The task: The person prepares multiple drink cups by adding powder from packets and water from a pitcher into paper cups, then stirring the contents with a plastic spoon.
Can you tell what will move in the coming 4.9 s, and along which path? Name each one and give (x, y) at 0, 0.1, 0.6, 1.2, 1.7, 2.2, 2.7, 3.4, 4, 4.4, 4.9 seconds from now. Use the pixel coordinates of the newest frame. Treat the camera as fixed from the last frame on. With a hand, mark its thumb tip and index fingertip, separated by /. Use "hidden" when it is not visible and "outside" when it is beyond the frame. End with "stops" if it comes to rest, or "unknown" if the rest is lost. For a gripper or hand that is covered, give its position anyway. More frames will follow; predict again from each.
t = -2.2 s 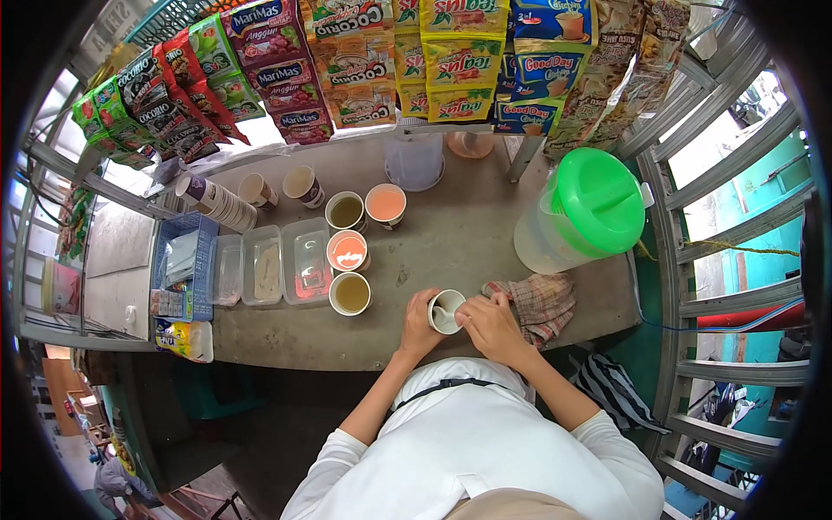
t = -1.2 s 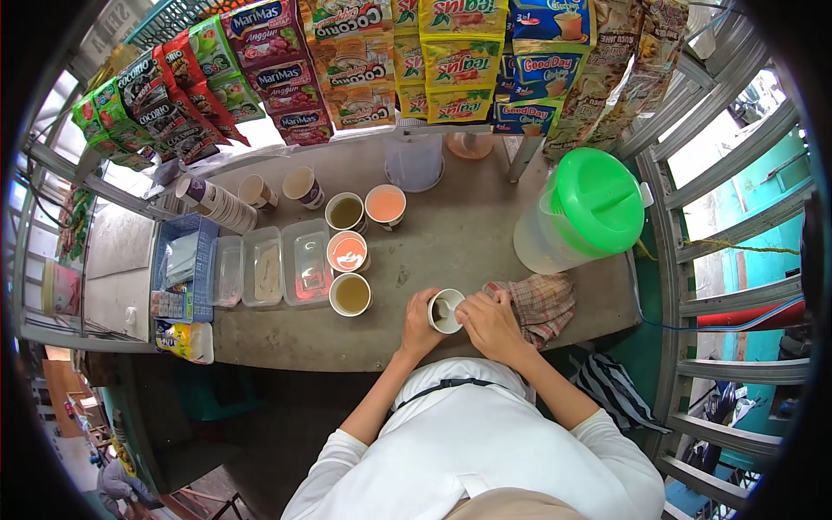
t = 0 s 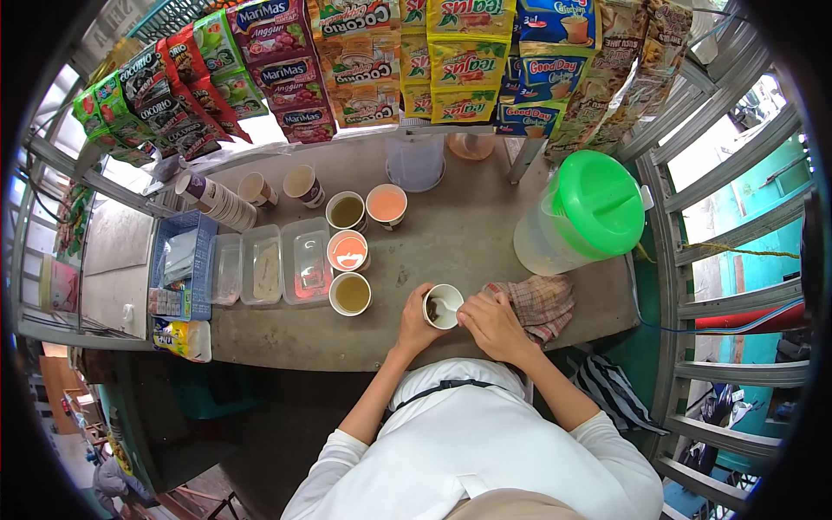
left hand: (453, 323)/(431, 288) (453, 323)/(430, 289) (446, 325)/(423, 297) (439, 323)/(420, 296) (454, 312)/(433, 287) (461, 311)/(438, 287) (453, 311)/(428, 288) stops
right hand: (462, 317)/(463, 315) (462, 318)/(463, 317) (456, 329)/(458, 327) (447, 325)/(450, 328) (468, 316)/(468, 313) (478, 322)/(477, 322) (471, 320)/(468, 321) (465, 319)/(465, 319) (461, 313)/(460, 312) (456, 314)/(458, 313) (456, 308)/(458, 308)

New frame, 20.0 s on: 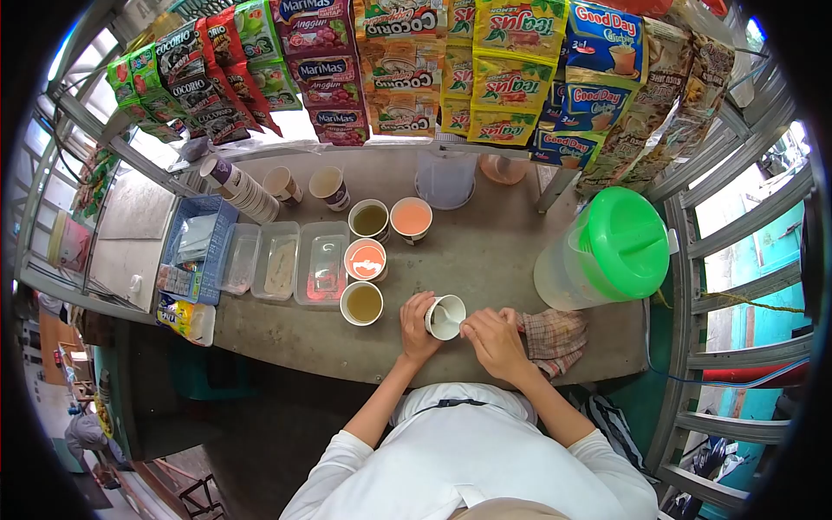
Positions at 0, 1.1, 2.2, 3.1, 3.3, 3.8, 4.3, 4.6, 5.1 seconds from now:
right hand: (467, 329)/(468, 333) (464, 329)/(467, 331) (464, 329)/(465, 329) (469, 328)/(469, 304) (491, 327)/(503, 291) (487, 341)/(500, 307) (464, 332)/(462, 329) (467, 332)/(467, 331) (469, 328)/(470, 331)

